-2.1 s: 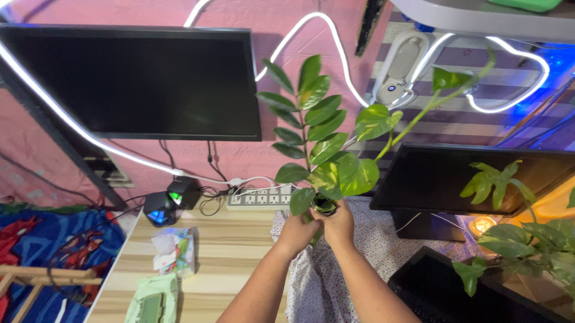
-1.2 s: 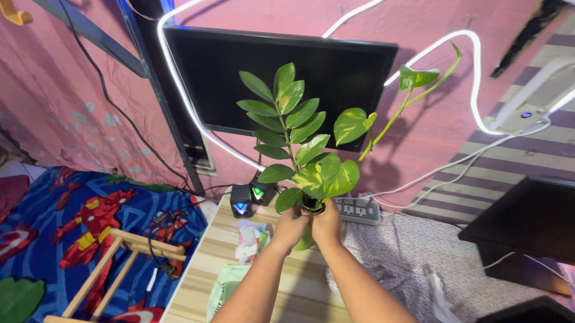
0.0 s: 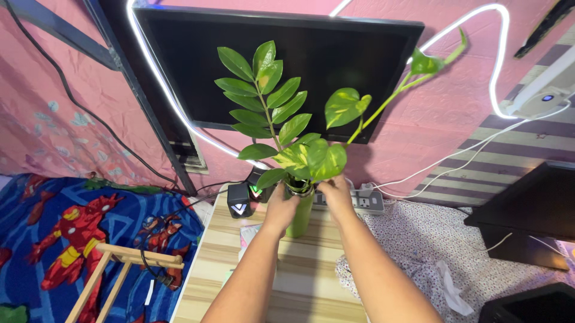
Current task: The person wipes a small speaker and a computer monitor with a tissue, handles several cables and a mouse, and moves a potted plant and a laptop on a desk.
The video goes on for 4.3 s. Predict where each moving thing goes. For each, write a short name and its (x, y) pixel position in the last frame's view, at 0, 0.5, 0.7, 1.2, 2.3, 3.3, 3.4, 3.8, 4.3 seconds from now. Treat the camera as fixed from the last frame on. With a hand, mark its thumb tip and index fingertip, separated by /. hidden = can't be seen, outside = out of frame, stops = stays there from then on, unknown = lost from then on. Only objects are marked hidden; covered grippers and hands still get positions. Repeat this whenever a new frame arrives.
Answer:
dotted white cloth: (418, 265) (418, 265) (418, 265) (418, 265) (400, 277) (424, 259) (430, 257) (447, 262) (442, 284)
crumpled white tissue: (452, 291) (452, 291) (452, 291) (452, 291) hidden hidden hidden (373, 257) (360, 250)
left hand: (297, 197)/(287, 176) (301, 195)/(290, 177) (302, 195)/(289, 177) (297, 215)/(282, 195) (380, 317)/(364, 290) (364, 234)/(358, 221) (368, 236)/(362, 218) (367, 239)/(361, 220) (412, 311)/(413, 283)
right hand: (318, 184)/(321, 173) (317, 170)/(317, 166) (319, 170)/(318, 166) (337, 194)/(339, 177) (411, 297)/(411, 289) (382, 260)/(386, 237) (392, 255)/(386, 241) (436, 270)/(432, 266) (435, 303)/(435, 291)

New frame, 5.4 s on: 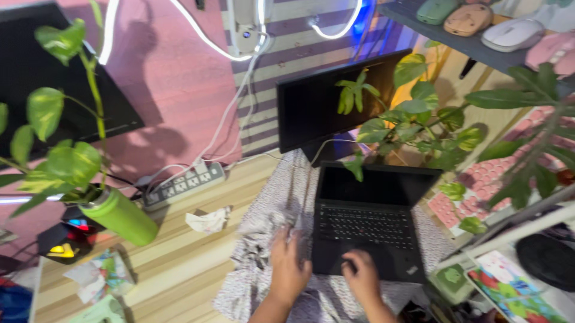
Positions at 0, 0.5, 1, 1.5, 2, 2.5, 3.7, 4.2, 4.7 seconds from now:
dotted white cloth: (270, 247) (270, 247) (270, 247) (270, 247) (270, 247) (270, 247) (282, 257) (311, 247) (315, 238)
black laptop: (368, 220) (368, 221) (369, 224) (345, 234) (220, 294) outside outside outside outside
left hand: (307, 263)/(297, 232) (320, 251)/(305, 241) (312, 237)/(308, 238) (287, 261)/(282, 266) outside outside outside (287, 284)/(286, 283) (295, 286)/(295, 286)
right hand: (345, 265)/(347, 257) (404, 256)/(415, 249) (411, 252)/(414, 259) (393, 256)/(392, 254) (288, 283)/(289, 272) (221, 320)/(224, 310) (258, 264)/(258, 251) (351, 227)/(354, 225) (354, 220)/(359, 215)

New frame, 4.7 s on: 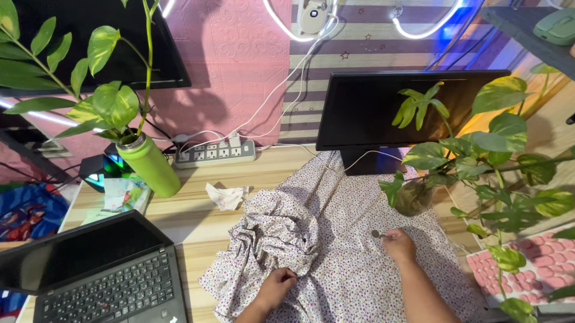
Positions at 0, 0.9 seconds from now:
right hand: (377, 236)/(383, 232) (369, 235)/(373, 226)

